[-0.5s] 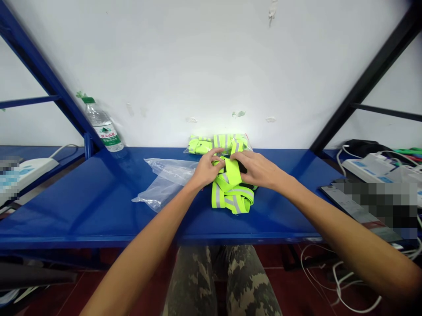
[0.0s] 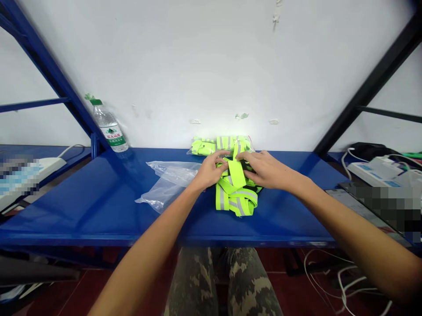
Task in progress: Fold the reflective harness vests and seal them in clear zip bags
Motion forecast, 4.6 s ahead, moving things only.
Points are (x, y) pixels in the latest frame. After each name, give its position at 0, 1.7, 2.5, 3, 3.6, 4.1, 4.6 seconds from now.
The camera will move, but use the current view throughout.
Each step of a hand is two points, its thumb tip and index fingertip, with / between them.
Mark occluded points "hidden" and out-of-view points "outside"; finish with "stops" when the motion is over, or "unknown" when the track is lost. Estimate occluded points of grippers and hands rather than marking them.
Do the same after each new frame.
loose neon yellow reflective harness vest: (237, 188) (265, 185) stops
folded neon yellow reflective harness vest: (233, 144) (233, 145) (231, 153) (237, 154) (241, 155) (238, 157) (244, 158)
clear zip bag with red seal: (235, 145) (235, 146) (233, 155) (243, 158) (242, 156) (239, 157) (248, 158)
left hand: (230, 164)/(232, 154) (200, 172)/(182, 152) (235, 149)/(232, 156) (253, 167)/(242, 169) (235, 155)/(232, 162) (223, 153)/(220, 153) (228, 149)/(229, 155)
right hand: (244, 171)/(237, 162) (247, 141)/(249, 140) (230, 160)/(235, 156) (248, 163)/(252, 154) (254, 160)/(249, 163) (247, 165)/(250, 171) (255, 150)/(252, 157)

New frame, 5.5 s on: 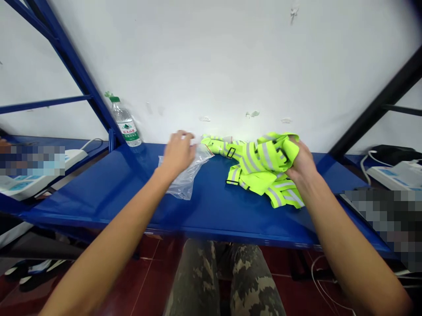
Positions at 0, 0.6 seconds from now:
clear zip bag with red seal: (198, 154) (185, 160)
left hand: (198, 149)/(196, 142) (244, 165)/(259, 149)

